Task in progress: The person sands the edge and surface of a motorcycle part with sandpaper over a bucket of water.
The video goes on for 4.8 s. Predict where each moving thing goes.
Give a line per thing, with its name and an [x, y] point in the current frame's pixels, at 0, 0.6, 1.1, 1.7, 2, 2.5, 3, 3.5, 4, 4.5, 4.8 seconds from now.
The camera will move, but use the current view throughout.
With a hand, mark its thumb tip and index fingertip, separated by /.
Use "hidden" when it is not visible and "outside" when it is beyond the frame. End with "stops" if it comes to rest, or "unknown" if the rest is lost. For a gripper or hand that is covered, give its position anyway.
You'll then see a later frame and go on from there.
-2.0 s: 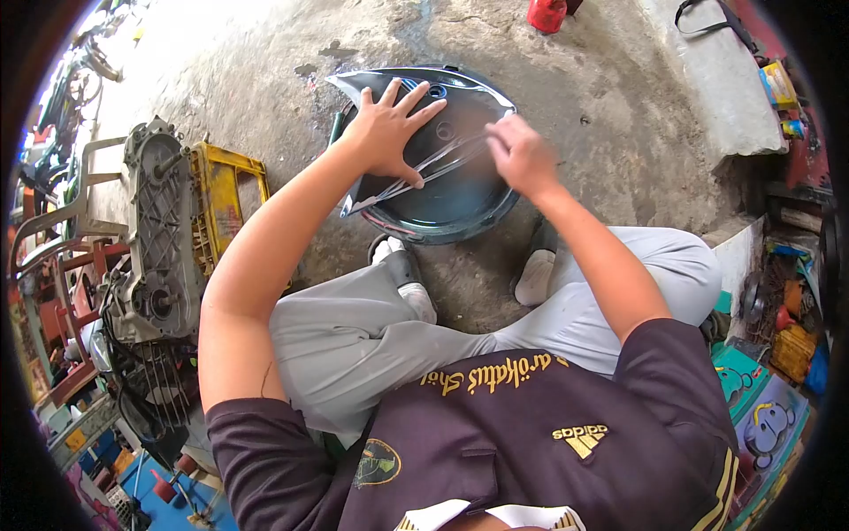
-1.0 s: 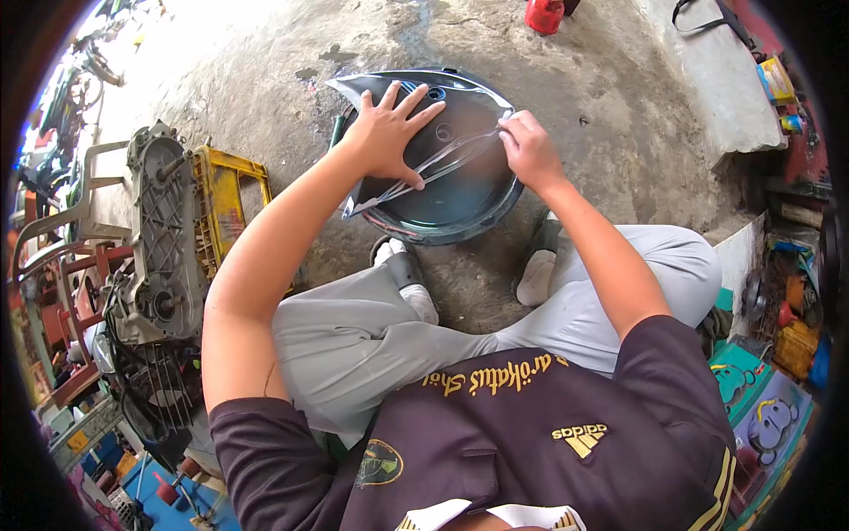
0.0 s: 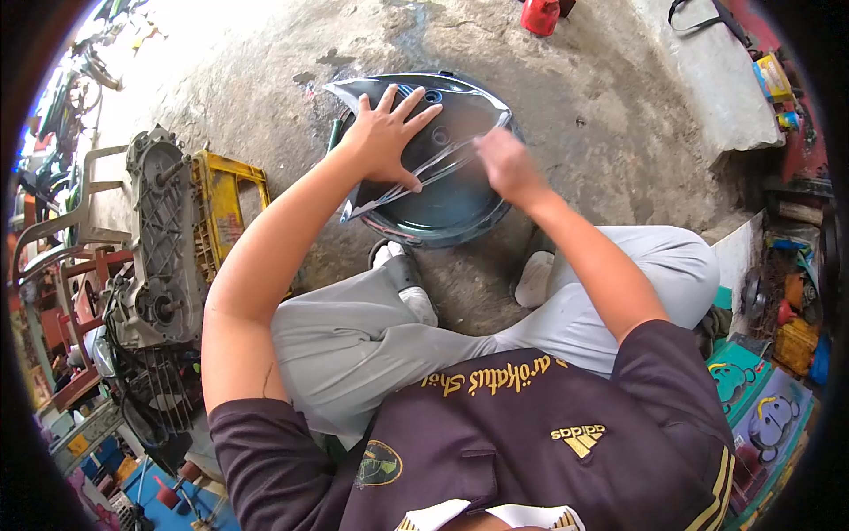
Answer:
small piece of sandpaper: [478, 143] [471, 148] [493, 133] [479, 144] [488, 136] [504, 125] [486, 141] [505, 126] [486, 135] [505, 131] [505, 129]
right hand: [484, 151]/[479, 144] [481, 155]/[475, 146] [490, 147]/[484, 133] [481, 155]/[478, 144] [489, 144]/[487, 133] [503, 132]/[503, 124] [489, 145]/[487, 137] [504, 131]/[504, 121] [488, 143]/[486, 133] [504, 137]/[504, 128] [505, 134]/[505, 126]

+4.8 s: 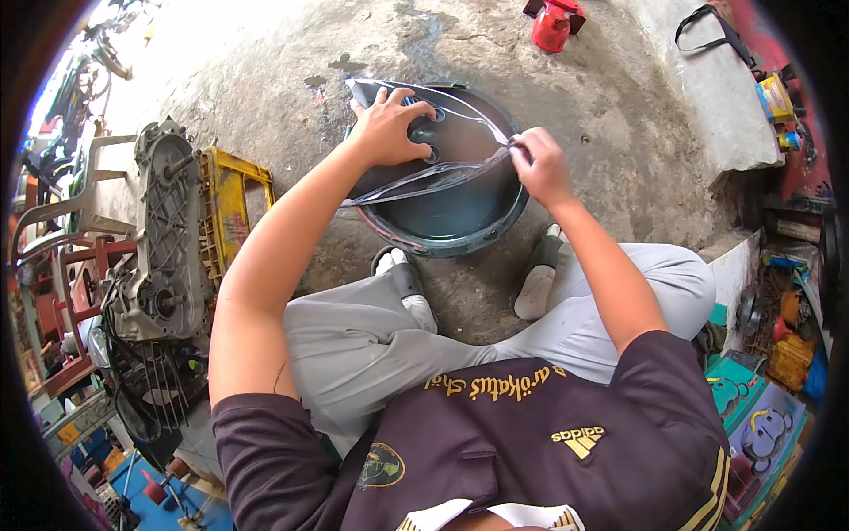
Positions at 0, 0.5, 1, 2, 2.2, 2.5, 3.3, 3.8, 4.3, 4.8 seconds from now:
small piece of sandpaper: [515, 145] [521, 133] [532, 142] [521, 147] [516, 149] [515, 149] [509, 153] [529, 126] [533, 119] [522, 122]
left hand: [422, 154]/[429, 118] [415, 149]/[422, 115] [435, 154]/[439, 119] [439, 180]/[453, 111] unknown
right hand: [514, 149]/[514, 141] [525, 137]/[525, 127] [532, 145]/[533, 137] [520, 149]/[526, 143] [516, 154]/[522, 148] [517, 155]/[523, 150] [506, 157]/[515, 154] [523, 133]/[532, 129] [532, 124]/[533, 113] [526, 127]/[525, 116]

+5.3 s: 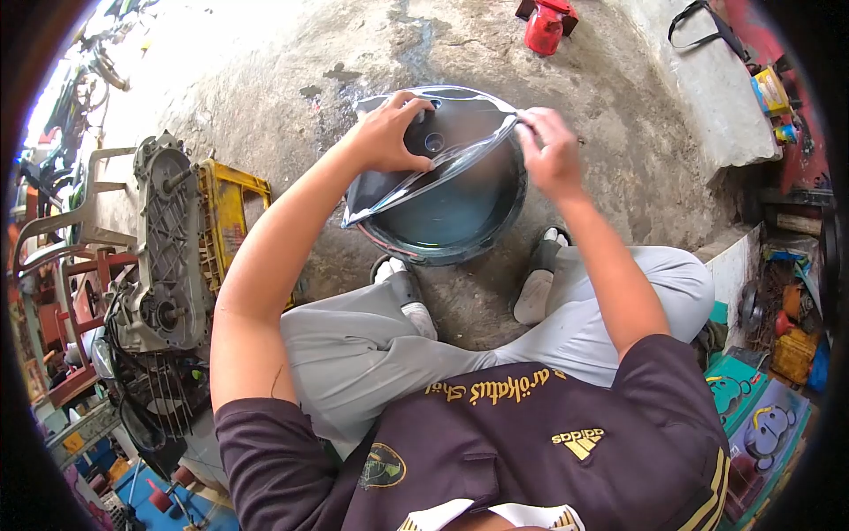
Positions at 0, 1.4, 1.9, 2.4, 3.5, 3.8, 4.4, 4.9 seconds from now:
small piece of sandpaper: [520, 121] [516, 128] [484, 153] [502, 157] [492, 155] [490, 159] [481, 164] [496, 148]
left hand: [425, 164]/[432, 107] [420, 168]/[430, 111] [430, 169]/[434, 112] [445, 171]/[432, 111] [450, 168]/[435, 107] [449, 166]/[433, 107] [450, 162]/[432, 105] [451, 153]/[431, 99]
right hand: [526, 126]/[526, 114] [518, 133]/[517, 124] [487, 160]/[485, 151] [502, 162]/[502, 154] [493, 157]/[496, 153] [491, 163]/[493, 160] [483, 169]/[486, 165] [496, 153]/[496, 148]

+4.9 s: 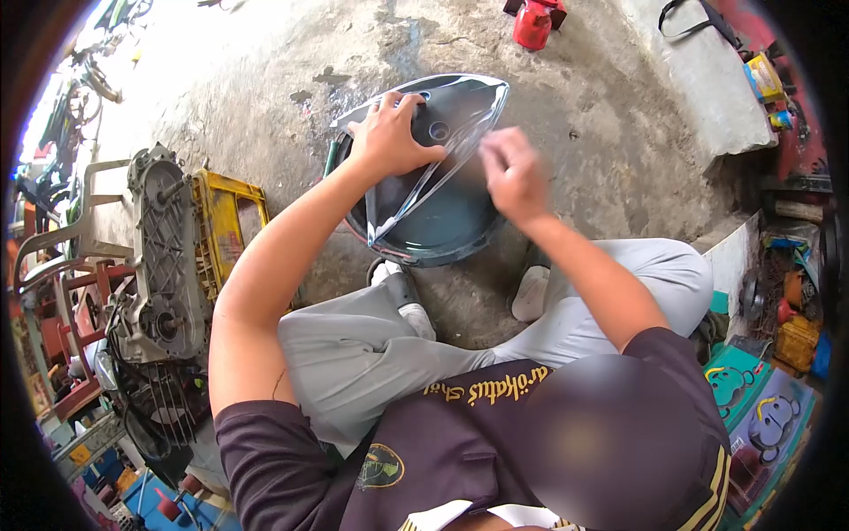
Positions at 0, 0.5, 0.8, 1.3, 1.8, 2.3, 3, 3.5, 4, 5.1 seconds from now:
small piece of sandpaper: [484, 146] [458, 176] [479, 158] [490, 162] [491, 162] [473, 185] [467, 187] [467, 186] [492, 131] [466, 151]
left hand: [439, 153]/[418, 99] [439, 151]/[418, 99] [437, 162]/[422, 106] [440, 174]/[429, 116] [433, 185]/[435, 115] [432, 188]/[436, 113] [432, 189]/[434, 113] [434, 184]/[432, 113] [438, 157]/[423, 92] [431, 158]/[420, 92]
right hand: [484, 151]/[484, 146] [463, 182]/[460, 176] [483, 162]/[485, 156] [488, 163]/[489, 161] [487, 165]/[490, 161] [472, 188]/[475, 186] [463, 190]/[466, 187] [468, 190]/[468, 184] [492, 144]/[491, 137] [472, 166]/[468, 159]

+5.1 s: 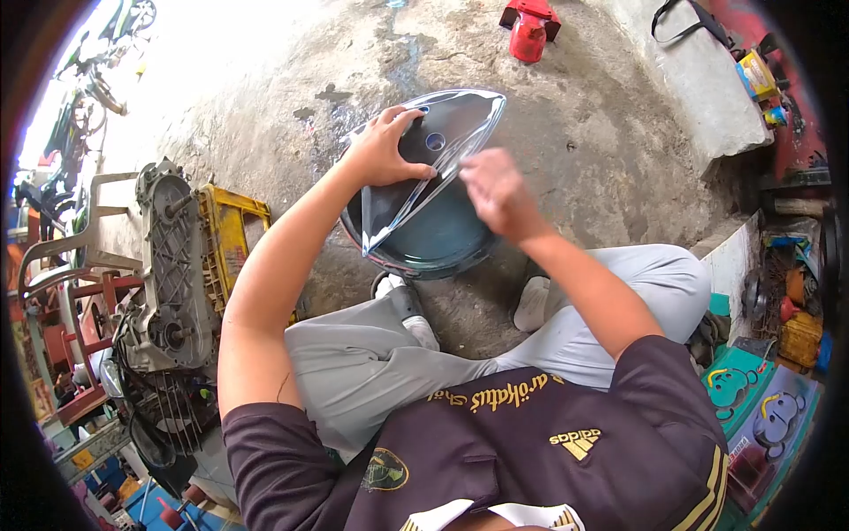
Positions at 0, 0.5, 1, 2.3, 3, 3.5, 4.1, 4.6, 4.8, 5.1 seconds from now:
dark gray motorcycle fairing panel: [422, 151] [422, 152] [423, 156] [423, 171] stops
small piece of sandpaper: [463, 167] [457, 172] [482, 151] [459, 197] [461, 190] [486, 170] [474, 183] [489, 168] [480, 178] [481, 174]
left hand: [430, 175]/[419, 111] [431, 177]/[420, 113] [428, 181]/[421, 115] [431, 200]/[427, 133] unknown
right hand: [469, 182]/[465, 175] [464, 187]/[459, 182] [480, 167]/[477, 161] [469, 203]/[462, 194] [469, 201]/[462, 188] [488, 174]/[486, 163] [479, 191]/[476, 179] [490, 175]/[489, 167] [481, 183]/[480, 176] [485, 179]/[482, 173]

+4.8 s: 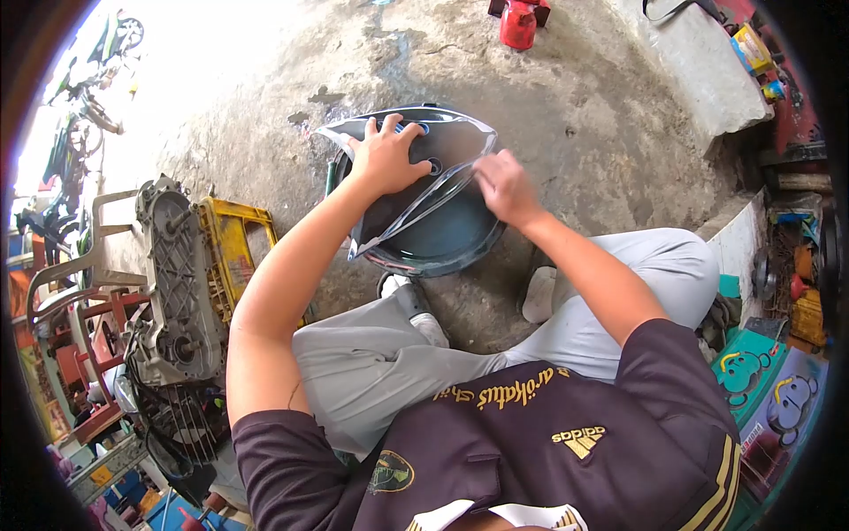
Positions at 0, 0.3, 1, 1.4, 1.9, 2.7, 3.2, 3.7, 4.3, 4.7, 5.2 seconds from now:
small piece of sandpaper: [476, 170] [478, 167] [495, 142] [491, 141] [497, 140] [459, 198] [481, 165] [485, 167] [462, 195] [458, 200] [473, 182]
right hand: [478, 176]/[476, 168] [481, 171]/[478, 165] [497, 143]/[496, 140] [497, 142]/[496, 138] [497, 140]/[496, 138] [468, 199]/[464, 193] [480, 176]/[478, 172] [487, 170]/[486, 166] [471, 198]/[468, 192] [471, 195]/[470, 193] [477, 187]/[476, 185]

